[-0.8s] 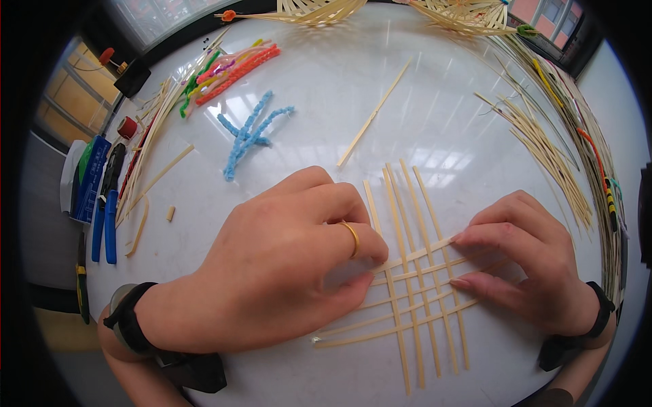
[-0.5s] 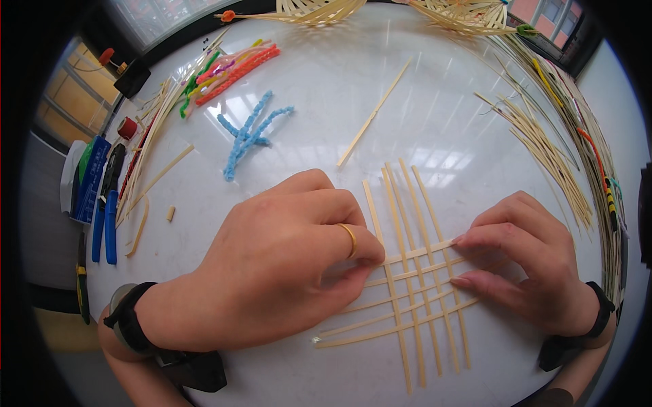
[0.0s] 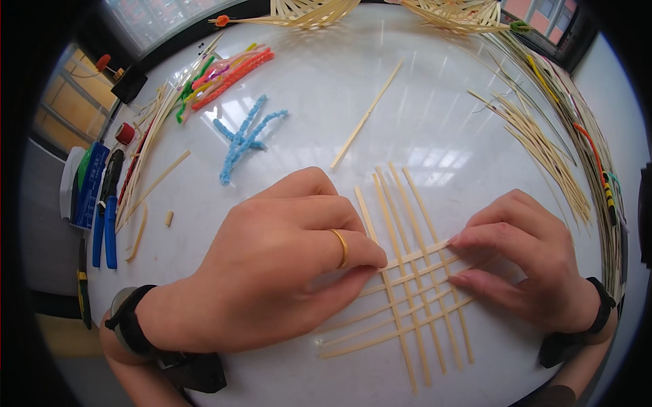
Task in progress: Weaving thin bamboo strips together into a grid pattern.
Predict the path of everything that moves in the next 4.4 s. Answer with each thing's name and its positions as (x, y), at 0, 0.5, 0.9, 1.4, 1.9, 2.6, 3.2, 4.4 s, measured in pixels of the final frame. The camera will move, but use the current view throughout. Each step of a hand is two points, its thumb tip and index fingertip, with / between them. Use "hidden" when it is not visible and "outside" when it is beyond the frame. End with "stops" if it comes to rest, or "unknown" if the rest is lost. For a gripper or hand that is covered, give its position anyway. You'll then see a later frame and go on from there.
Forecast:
woven bamboo strip grid: (414, 287) (415, 255) (404, 282) (404, 251) (410, 251) (410, 250) (416, 234) (416, 234)
left hand: (347, 273)/(383, 263) (357, 265)/(401, 226) (358, 278)/(410, 251) (356, 276)/(396, 218) (374, 290)/(409, 198) unknown
right hand: (461, 277)/(464, 245) (477, 263)/(463, 211) (455, 308)/(444, 213) (456, 308)/(444, 199) (446, 322)/(431, 215) (441, 316)/(431, 219) (466, 292)/(466, 146) (445, 34)/(444, 6)

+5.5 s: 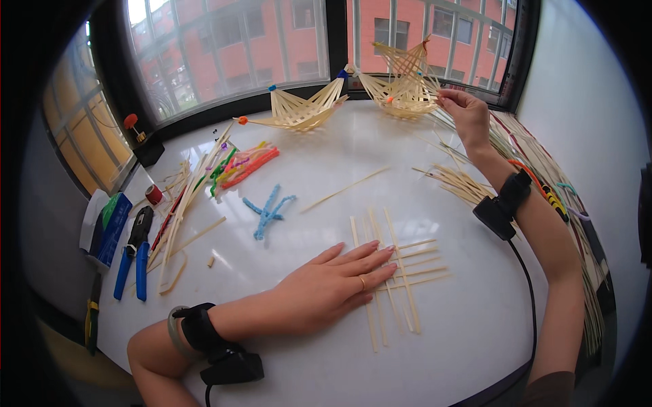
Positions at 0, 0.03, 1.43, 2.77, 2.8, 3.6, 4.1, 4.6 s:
woven bamboo strip grid: (387, 267) (387, 267) (386, 267) (396, 282) (396, 283) (398, 283) (397, 285) (388, 284)
right hand: (443, 97)/(440, 92) (443, 97)/(440, 92) (427, 269)/(410, 254) (427, 318)/(412, 238) (425, 319)/(413, 239) (424, 318)/(420, 241) (420, 322)/(419, 243) (415, 325)/(416, 244)

